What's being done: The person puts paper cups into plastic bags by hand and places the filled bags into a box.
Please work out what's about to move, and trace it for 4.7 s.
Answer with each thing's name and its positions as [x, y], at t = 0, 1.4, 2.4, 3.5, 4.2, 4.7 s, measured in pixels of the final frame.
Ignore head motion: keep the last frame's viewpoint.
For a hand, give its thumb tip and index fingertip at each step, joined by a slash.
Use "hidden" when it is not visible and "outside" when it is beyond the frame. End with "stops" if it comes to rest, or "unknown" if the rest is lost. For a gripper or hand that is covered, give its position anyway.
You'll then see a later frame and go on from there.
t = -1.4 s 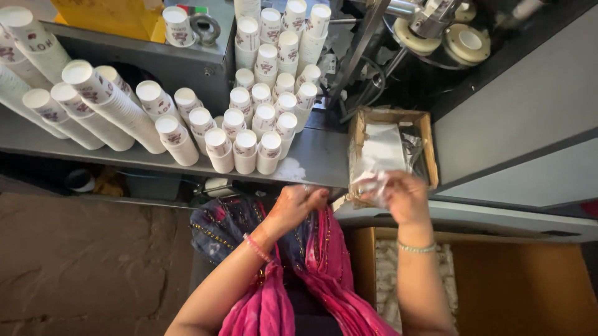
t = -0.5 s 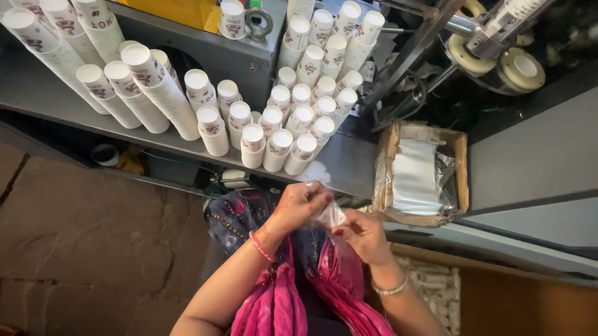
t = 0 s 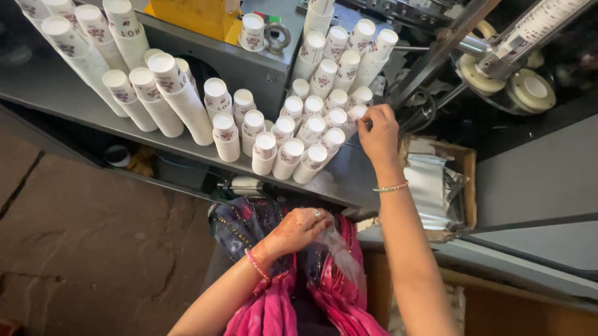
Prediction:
clear plastic bag: [338, 250] [346, 225] [333, 252] hidden hidden hidden
clear plastic bag: hidden hidden hidden [346, 224] [345, 256] [352, 240]
short stack of paper cups: [353, 121] [347, 162] [334, 261] hidden hidden hidden
short stack of paper cups: [360, 99] [360, 99] [360, 99] [360, 99] [354, 112] [329, 174]
left hand: [329, 222]/[330, 220] [358, 253]/[355, 249] [337, 191]/[340, 188] [330, 195]/[335, 197] [324, 221]/[326, 221] [329, 230]/[346, 215]
right hand: [358, 118]/[366, 116] [343, 204]/[346, 207] [342, 211]/[340, 209] [360, 227]/[361, 230] [352, 110]/[365, 101] [354, 188]/[354, 177]

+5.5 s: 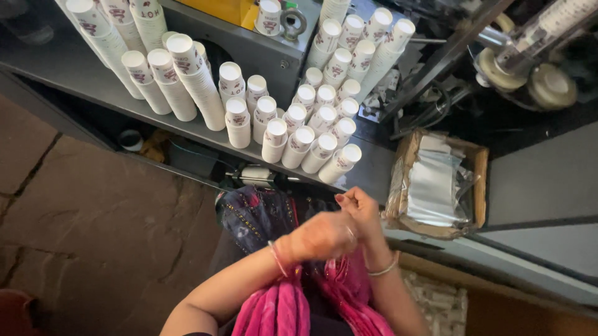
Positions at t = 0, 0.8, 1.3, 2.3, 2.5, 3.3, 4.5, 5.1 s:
clear plastic bag: [350, 229] [337, 230] [343, 244] hidden hidden hidden hidden hidden
clear plastic bag: hidden hidden hidden [421, 185] [399, 229] [332, 215] [351, 235] [380, 204]
short stack of paper cups: [340, 163] [336, 218] [339, 249] hidden hidden hidden hidden hidden
left hand: [351, 242]/[346, 241] [326, 185]/[328, 180] [359, 236]/[360, 218] [353, 201]/[357, 202] [372, 209]/[370, 195] [339, 197]/[338, 197] [337, 202]/[344, 194] [346, 198]/[348, 197]
right hand: [340, 198]/[344, 203] [350, 174]/[349, 172] [363, 218]/[375, 214] [441, 182]/[433, 178] [401, 221]/[397, 213] [355, 217]/[356, 218] [366, 208]/[363, 214] [367, 171]/[368, 171]

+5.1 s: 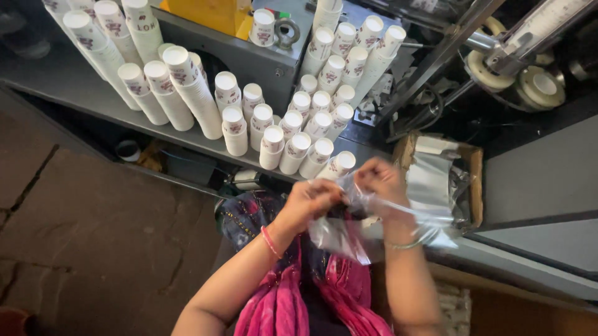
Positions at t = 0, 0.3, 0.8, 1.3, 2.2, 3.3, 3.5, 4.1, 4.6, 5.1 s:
clear plastic bag: [374, 207] [347, 179] [333, 238] [359, 254] hidden hidden hidden hidden hidden hidden
clear plastic bag: hidden hidden hidden hidden [331, 228] [339, 259] [351, 242] [384, 242] [356, 158] [333, 254]
short stack of paper cups: [336, 168] [332, 175] [333, 250] [360, 257] hidden hidden hidden hidden hidden hidden
short stack of paper cups: [339, 121] [339, 121] [339, 121] [339, 121] [339, 121] [339, 121] [339, 121] [339, 121] [338, 170] [334, 261]
left hand: [340, 202]/[342, 201] [316, 176]/[317, 175] [329, 182]/[332, 177] [360, 231]/[356, 224] [335, 205]/[334, 201] [328, 224]/[342, 212] [330, 215]/[340, 201] [348, 246]/[347, 245] [320, 177]/[322, 174] [328, 188]/[331, 183]
right hand: [360, 175]/[361, 175] [337, 171]/[336, 165] [338, 198]/[334, 196] [366, 257]/[378, 247] [342, 241]/[341, 227] [358, 189]/[360, 178] [339, 227]/[336, 216] [337, 200]/[341, 205] [359, 150]/[352, 150] [336, 210]/[334, 209]

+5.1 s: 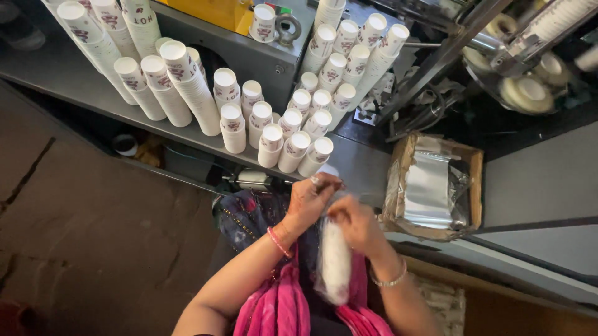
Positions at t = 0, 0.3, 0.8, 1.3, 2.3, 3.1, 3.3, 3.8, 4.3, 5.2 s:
clear plastic bag: [335, 252] [347, 252] [405, 294] hidden hidden hidden hidden hidden hidden hidden
clear plastic bag: hidden hidden [348, 239] [333, 242] [344, 218] [386, 253] [402, 249] [358, 163] [335, 252] hidden
short stack of paper cups: [335, 259] [336, 274] [405, 294] hidden hidden hidden hidden hidden hidden hidden
short stack of paper cups: [341, 102] [341, 102] [341, 102] [347, 109] [342, 166] [342, 166] [342, 166] [339, 177] [336, 259] hidden
left hand: [331, 185]/[335, 181] [351, 249]/[355, 233] [347, 221]/[344, 220] [327, 217]/[322, 221] [337, 211]/[337, 204] [343, 213]/[343, 222] [355, 253]/[355, 250] [321, 185]/[324, 183] [334, 194]/[336, 187] [373, 173]/[368, 172]
right hand: [339, 208]/[337, 207] [378, 199]/[379, 197] [388, 242]/[390, 237] [346, 109]/[359, 99] [359, 226]/[359, 224] [348, 217]/[350, 215] [341, 195]/[346, 202] [345, 174]/[346, 167] [340, 216]/[339, 212] [572, 151]/[554, 145]

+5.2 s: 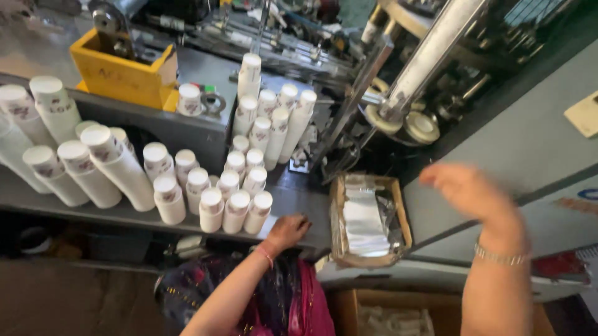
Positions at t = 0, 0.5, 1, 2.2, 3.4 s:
long stack of paper cups: hidden outside [497, 17] [307, 218] [334, 197]
left hand: [310, 227]/[306, 227] [310, 229]/[307, 229] [305, 225]/[303, 225] [281, 252]/[274, 238] [284, 236]/[281, 242]
right hand: [437, 180]/[426, 178] outside [466, 12]/outside [296, 239]/[297, 210] [301, 217]/[308, 192]

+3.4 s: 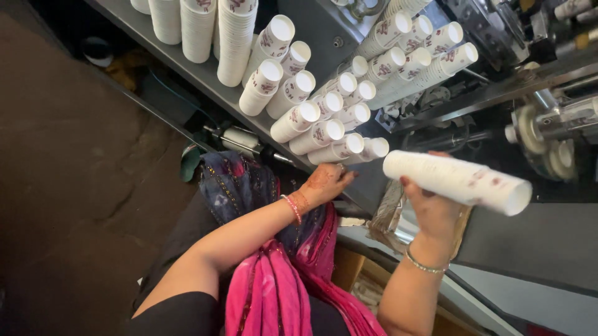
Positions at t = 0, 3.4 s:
left hand: [351, 174]/[343, 177] [210, 155]/[185, 116]

